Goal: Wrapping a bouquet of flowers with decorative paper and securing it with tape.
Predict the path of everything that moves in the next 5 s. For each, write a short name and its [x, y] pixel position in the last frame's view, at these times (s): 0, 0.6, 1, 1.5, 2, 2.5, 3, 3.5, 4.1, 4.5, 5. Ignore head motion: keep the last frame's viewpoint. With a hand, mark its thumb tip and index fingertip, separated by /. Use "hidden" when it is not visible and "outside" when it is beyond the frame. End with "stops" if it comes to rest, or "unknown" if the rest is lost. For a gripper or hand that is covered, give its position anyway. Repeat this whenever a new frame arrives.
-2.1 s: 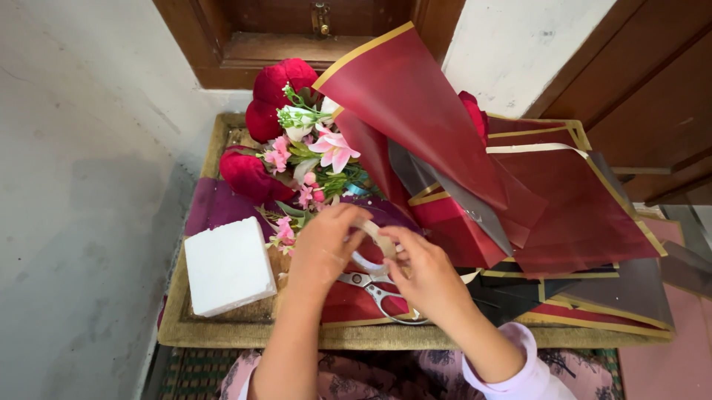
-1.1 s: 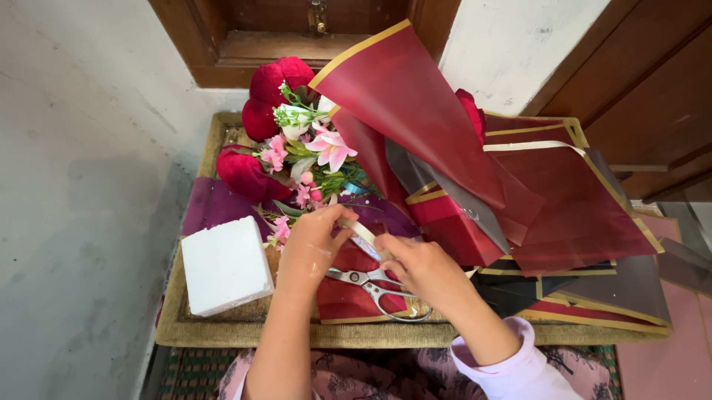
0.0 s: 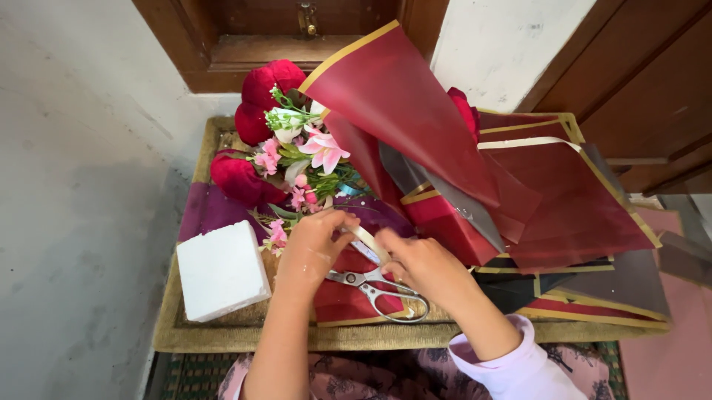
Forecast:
left hand: [355, 239]/[354, 229] [355, 237]/[354, 228] [356, 239]/[355, 229] [357, 239]/[354, 230] [353, 235]/[351, 228] [345, 230]/[350, 215] [365, 232]/[370, 223] [349, 231]/[349, 220] [359, 227]/[358, 231] [359, 229]/[354, 230] [357, 230]/[352, 230]
right hand: [383, 275]/[378, 251] [384, 274]/[370, 236] [387, 275]/[373, 233] [386, 274]/[372, 236] [380, 271]/[374, 241] [391, 261]/[379, 230] [389, 259]/[374, 226] [393, 259]/[382, 235] [387, 260]/[378, 233] [385, 261]/[378, 243] [384, 258]/[383, 253]

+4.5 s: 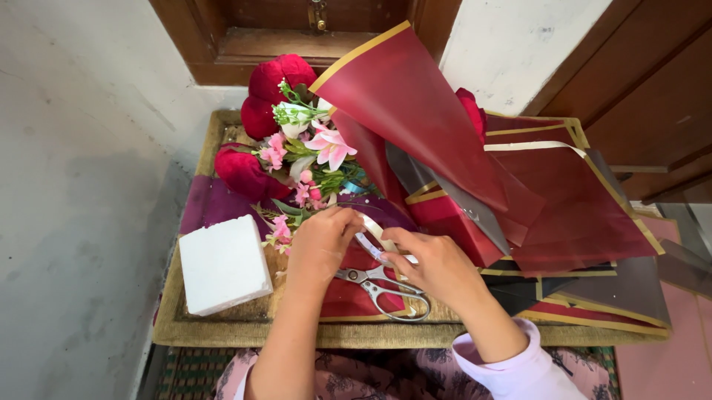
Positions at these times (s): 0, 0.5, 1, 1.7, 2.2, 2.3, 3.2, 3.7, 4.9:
left hand: [363, 227]/[358, 228] [361, 228]/[356, 228] [361, 229]/[358, 227] [353, 223]/[357, 215] [365, 227]/[359, 225] [369, 232]/[362, 228] [366, 230]/[364, 221] [355, 229]/[357, 216] [371, 229]/[372, 231]
right hand: [389, 259]/[383, 241] [389, 256]/[387, 252] [387, 259]/[384, 249] [388, 267]/[376, 225] [386, 263]/[382, 227] stops

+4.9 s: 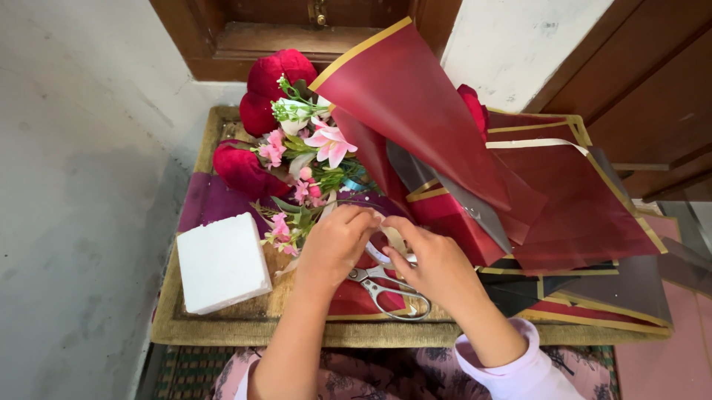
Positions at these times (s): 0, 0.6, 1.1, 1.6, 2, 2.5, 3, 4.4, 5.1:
roll of clear tape: [385, 241] [380, 234] [373, 233] [373, 233] [372, 233] [371, 233] [370, 230] [379, 239] [378, 237]
left hand: [371, 227]/[372, 229] [369, 223]/[370, 217] [363, 224]/[355, 213] [362, 225]/[356, 216] [359, 226]/[353, 218] [361, 225]/[354, 217] [360, 222]/[351, 214] [374, 229]/[373, 223] [372, 226]/[370, 224]
right hand: [390, 253]/[385, 224] [389, 253]/[387, 227] [387, 254]/[381, 230] [386, 254]/[380, 229] [384, 253]/[378, 235] [385, 251]/[386, 247] [381, 246]/[376, 226] [391, 256]/[383, 220] [392, 254]/[384, 221]

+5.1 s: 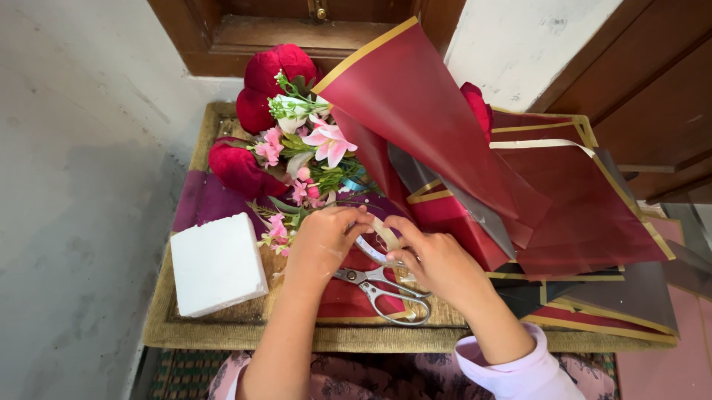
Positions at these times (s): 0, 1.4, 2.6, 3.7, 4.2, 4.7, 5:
roll of clear tape: [378, 239] [384, 235] [385, 233] [385, 227] [393, 239] stops
left hand: [373, 228]/[371, 225] [365, 229]/[361, 217] [361, 220]/[366, 205] [364, 215]/[372, 204] [380, 224]/[384, 211] [374, 222]/[377, 216] [381, 225]/[375, 224]
right hand: [392, 257]/[385, 223] [401, 251]/[393, 229] [401, 259]/[392, 224] [406, 252]/[396, 226] [399, 252]/[394, 228] [399, 256]/[393, 225] [399, 248]/[397, 227]

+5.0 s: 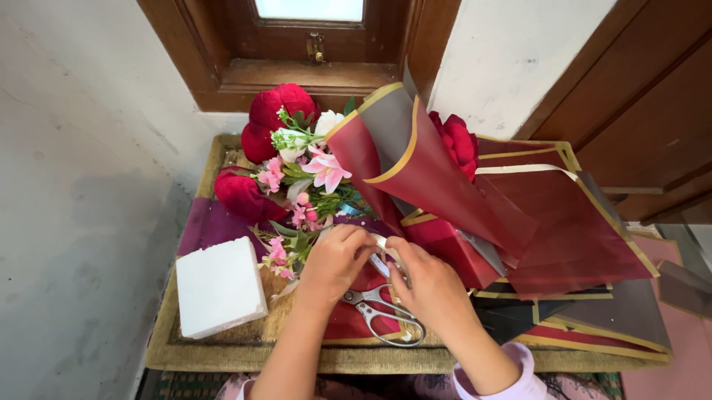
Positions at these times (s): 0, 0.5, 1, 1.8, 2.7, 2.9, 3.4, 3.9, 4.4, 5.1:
roll of clear tape: [385, 256] [372, 245] [369, 248] [364, 242] [375, 256] [369, 250] [373, 250] [366, 249] stops
left hand: [374, 246]/[369, 245] [353, 239]/[348, 232] [352, 238]/[359, 223] [342, 229]/[346, 217] [356, 245]/[366, 230] [350, 236]/[360, 228] [351, 236]/[365, 227] [352, 229]/[359, 224] [349, 235]/[358, 225] [347, 240]/[362, 231]

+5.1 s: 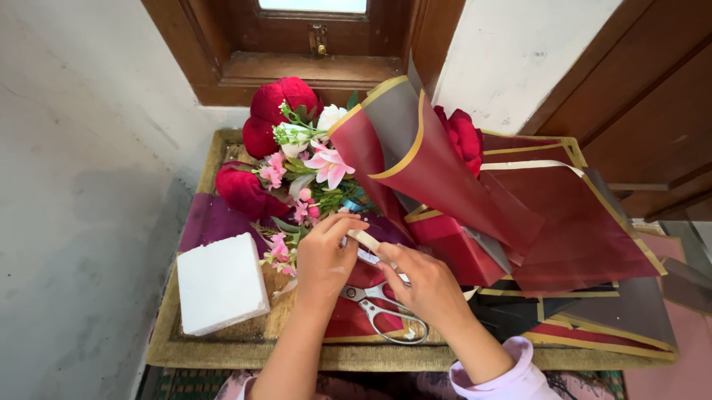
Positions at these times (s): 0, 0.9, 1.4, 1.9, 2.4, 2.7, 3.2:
roll of clear tape: [368, 247] [357, 239] [355, 241] [356, 244] [357, 240] [363, 229] [368, 237]
left hand: [350, 237]/[366, 228] [350, 220]/[348, 217] [339, 225]/[350, 221] [344, 227]/[351, 223] [351, 220]/[343, 222] [358, 232]/[344, 207] [346, 224]/[362, 206]

